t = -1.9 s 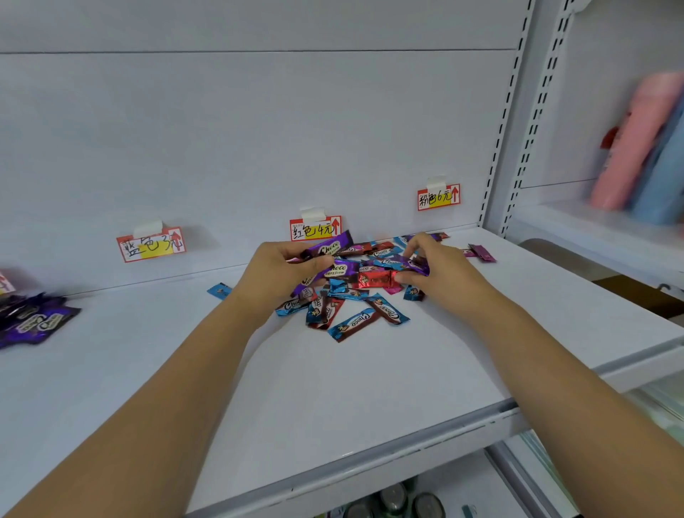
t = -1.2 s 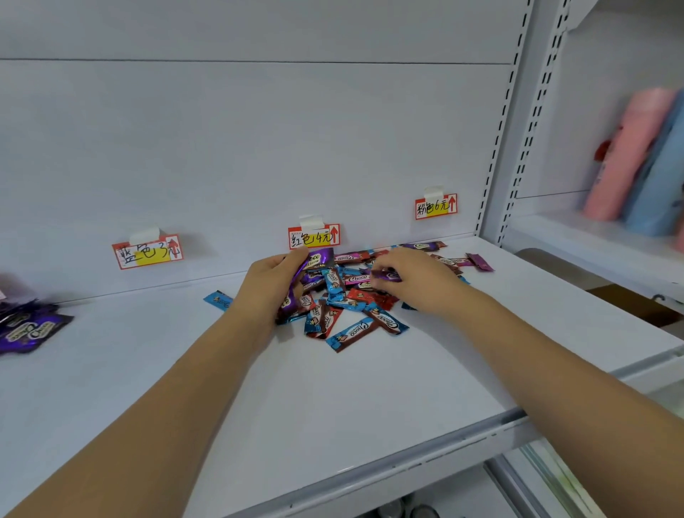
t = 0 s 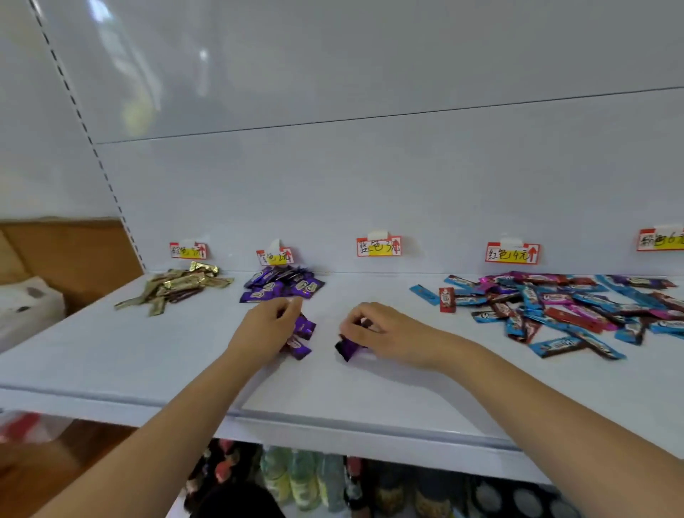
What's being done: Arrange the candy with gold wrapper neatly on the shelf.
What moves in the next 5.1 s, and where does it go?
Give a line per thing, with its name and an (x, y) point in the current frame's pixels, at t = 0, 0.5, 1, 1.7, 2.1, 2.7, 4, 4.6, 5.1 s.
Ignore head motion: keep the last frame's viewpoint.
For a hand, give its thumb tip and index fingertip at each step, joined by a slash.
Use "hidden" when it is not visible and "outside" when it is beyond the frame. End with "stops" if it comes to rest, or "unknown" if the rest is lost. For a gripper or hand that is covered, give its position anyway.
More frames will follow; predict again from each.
bunch of purple candy packets: (299, 334) (308, 324) (262, 293) (277, 284) hidden hidden hidden hidden hidden
purple candy packets: (349, 344) (372, 338) (302, 304) (316, 290) hidden hidden hidden hidden hidden
purple candy packet: hidden hidden hidden hidden hidden hidden (510, 264) (508, 252) (527, 283)
purple candy packets: hidden hidden hidden hidden hidden hidden (597, 285) (618, 264) (571, 281)
left hand: (300, 296)/(291, 323) (381, 325)/(328, 305) (313, 294)/(268, 272) (318, 276)/(290, 272) (474, 317)/(479, 307) (510, 287)/(500, 287) (498, 253)/(495, 269) (513, 243)/(501, 251) (538, 281)/(536, 272)
right hand: (336, 322)/(346, 332) (398, 308)/(394, 297) (390, 323)/(389, 311) (400, 313)/(396, 309) (563, 291)/(542, 272) (608, 289)/(581, 290) (586, 290)/(593, 286) (601, 269)/(608, 261) (564, 283)/(558, 286)

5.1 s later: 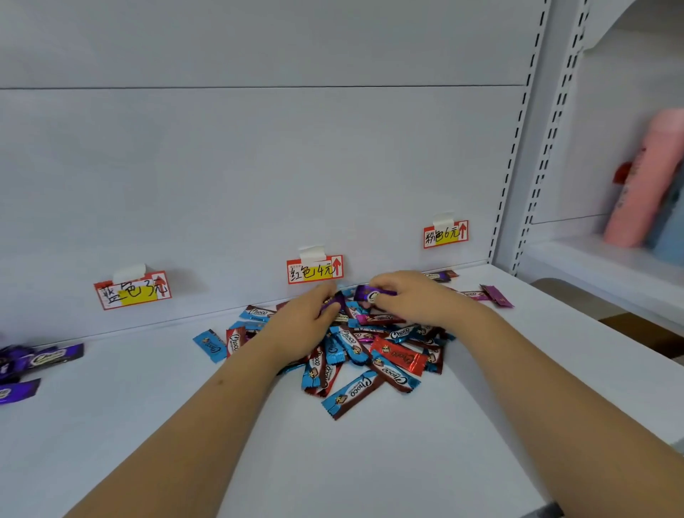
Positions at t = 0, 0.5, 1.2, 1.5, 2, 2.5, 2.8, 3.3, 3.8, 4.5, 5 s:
purple candy packet: (332, 303) (346, 294) (348, 283) (342, 311) (324, 302) (316, 342) (270, 341) (268, 342) (285, 364) hidden hidden
purple candy packets: (373, 293) (504, 277) (476, 260) (446, 281) (434, 289) (448, 292) (434, 295) (380, 327) (369, 343) (344, 303) (368, 279)
pile of mixed candy packets: (353, 342) (353, 342) (353, 342) (353, 342) (375, 339) (372, 338) (363, 337) (341, 339) (339, 335) (357, 340) (358, 338)
left hand: (341, 301)/(341, 288) (351, 296)/(353, 287) (363, 286)/(353, 284) (368, 312)/(366, 305) (333, 302)/(351, 300) (330, 335)/(358, 310) (275, 336)/(305, 318) (273, 335)/(300, 311) (276, 359)/(311, 312) (267, 323)/(300, 321) (262, 294)/(271, 298)
right hand: (367, 296)/(363, 300) (483, 280)/(505, 293) (465, 258)/(454, 270) (438, 288)/(430, 285) (420, 301)/(424, 292) (426, 311)/(426, 300) (407, 318)/(400, 295) (356, 350)/(343, 304) (350, 348)/(321, 338) (321, 320)/(334, 309) (367, 283)/(364, 278)

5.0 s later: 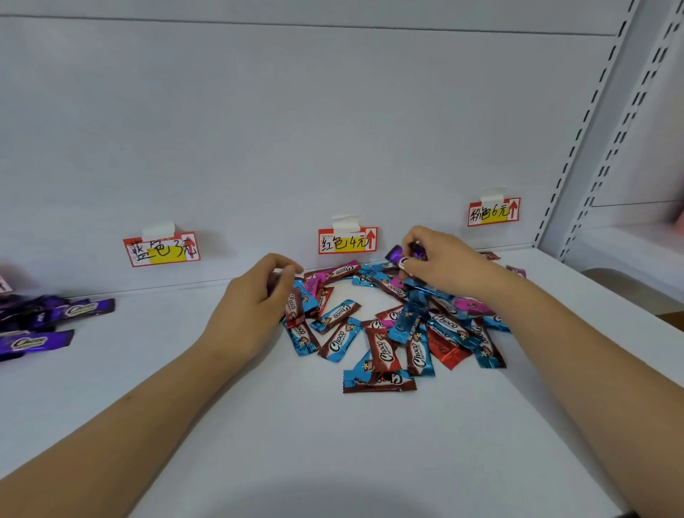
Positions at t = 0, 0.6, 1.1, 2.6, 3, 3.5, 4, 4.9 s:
purple candy packet: hidden (137, 375) (16, 474) hidden hidden hidden hidden hidden
purple candy packets: (404, 255) (241, 307) outside hidden hidden hidden hidden hidden
bunch of blue candy packets: hidden hidden hidden hidden (273, 307) (281, 294) (280, 272) (295, 307)
bunch of blue candy packets: hidden hidden hidden hidden hidden (363, 264) (381, 248) (360, 303)
pile of mixed candy packets: (395, 318) (406, 334) stops
left hand: (293, 264)/(301, 268) (136, 373)/(159, 341) (65, 438)/outside (296, 305)/(290, 265) (281, 310)/(282, 294) (283, 294)/(275, 307) (277, 266)/(287, 253) (320, 323)/(312, 313)
right hand: (402, 260)/(399, 254) (194, 320)/(223, 323) (143, 374)/(162, 351) (298, 303)/(297, 312) (323, 310)/(317, 272) (354, 269)/(361, 270) (381, 229)/(374, 230) (338, 350)/(331, 334)

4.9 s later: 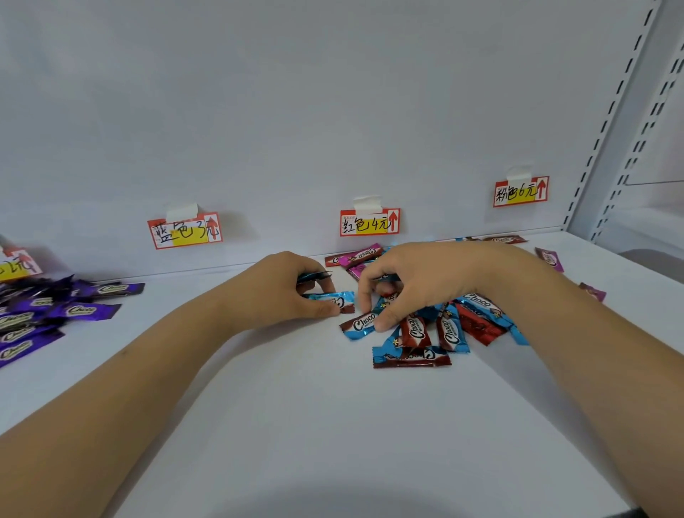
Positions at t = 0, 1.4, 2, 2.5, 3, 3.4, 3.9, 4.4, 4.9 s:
bunch of blue candy packets: (318, 286) (362, 301) (335, 263) (307, 239) (305, 246) (305, 248) (305, 243) (326, 269) (351, 287)
bunch of blue candy packets: (387, 279) (401, 274) (399, 221) (411, 220) (414, 244) (423, 222) (403, 218) (412, 229) (418, 240)
left hand: (345, 301)/(336, 293) (395, 334)/(383, 326) (359, 275)/(354, 282) (320, 225)/(321, 234) (332, 246)/(339, 258) (330, 250)/(338, 261) (342, 237)/(341, 250) (371, 276)/(355, 276) (382, 304)/(364, 285)
right hand: (366, 326)/(358, 311) (383, 313)/(369, 296) (376, 241)/(382, 235) (403, 214)/(403, 227) (386, 269)/(407, 245) (393, 241)/(400, 239) (369, 235)/(375, 238) (388, 212)/(390, 232) (395, 221)/(389, 231)

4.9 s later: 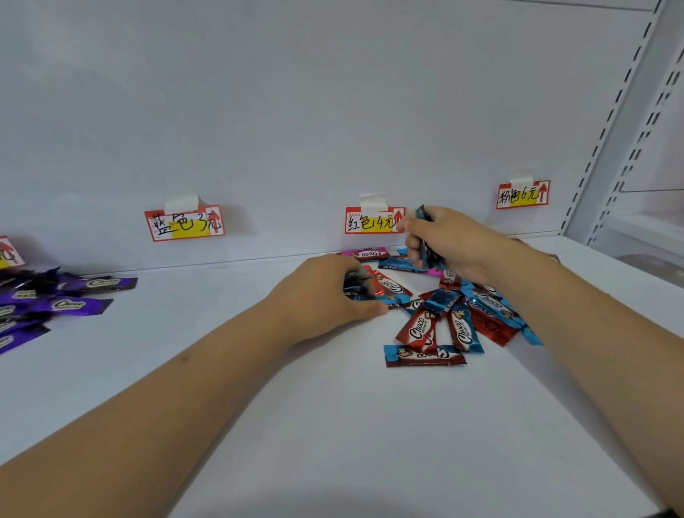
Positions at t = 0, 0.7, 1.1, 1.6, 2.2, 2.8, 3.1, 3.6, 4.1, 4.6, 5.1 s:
bunch of blue candy packets: (357, 285) (342, 243) (246, 247) (233, 292) (238, 271) (235, 274) (191, 278) stops
bunch of blue candy packets: (426, 238) (419, 209) (326, 239) (240, 307) (243, 269) (235, 274) stops
bunch of blue candy packets: hidden hidden hidden hidden hidden hidden hidden (409, 253) (373, 253) (324, 245) (330, 249)
bunch of blue candy packets: hidden hidden hidden hidden hidden hidden hidden hidden (443, 228) (411, 244) (413, 228)
left hand: (392, 302)/(371, 283) (347, 240)/(340, 254) (263, 245)/(231, 254) (241, 296)/(218, 246) (247, 271)/(223, 256) (282, 309)/(279, 254) (377, 266)/(381, 249) (406, 245)/(403, 251) (391, 253)/(380, 246) (323, 248)/(347, 239) (337, 250)/(352, 252)
right hand: (403, 219)/(396, 229) (396, 206)/(389, 214) (313, 198)/(294, 235) (289, 267)/(264, 269) (312, 263)/(296, 262) (370, 214)/(360, 220) (429, 238)/(421, 236) (428, 247)/(423, 247) (430, 225)/(431, 230) (406, 244)/(381, 231) (405, 227)/(396, 218)

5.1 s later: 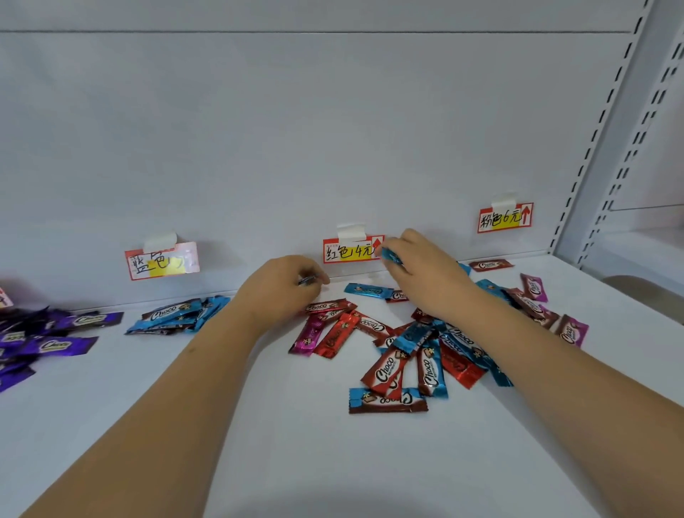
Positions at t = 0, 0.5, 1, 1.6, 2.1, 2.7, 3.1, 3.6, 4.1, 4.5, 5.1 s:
bunch of blue candy packets: (308, 280) (346, 278) (390, 313) (381, 272) (371, 266) (363, 278) (366, 290) (362, 290) (325, 335) (297, 328) (144, 371)
bunch of blue candy packets: (390, 256) (402, 242) (443, 229) (470, 246) (452, 273) (461, 253) (489, 241) (483, 262) (461, 255) (450, 243) (231, 358)
left hand: (315, 281)/(330, 281) (380, 283)/(359, 292) (419, 324)/(404, 315) (383, 291)/(385, 286) (378, 269)/(391, 281) (387, 259)/(389, 266) (390, 261)/(391, 280) (378, 265)/(388, 267) (394, 247)/(368, 293) (369, 237)/(343, 283) (166, 389)/(185, 343)
right hand: (381, 257)/(374, 246) (396, 246)/(399, 241) (437, 232)/(432, 219) (466, 260)/(472, 266) (437, 299)/(456, 282) (454, 259)/(468, 278) (479, 248)/(484, 255) (471, 286)/(483, 270) (448, 269)/(447, 247) (442, 253)/(451, 246) (208, 261)/(229, 271)

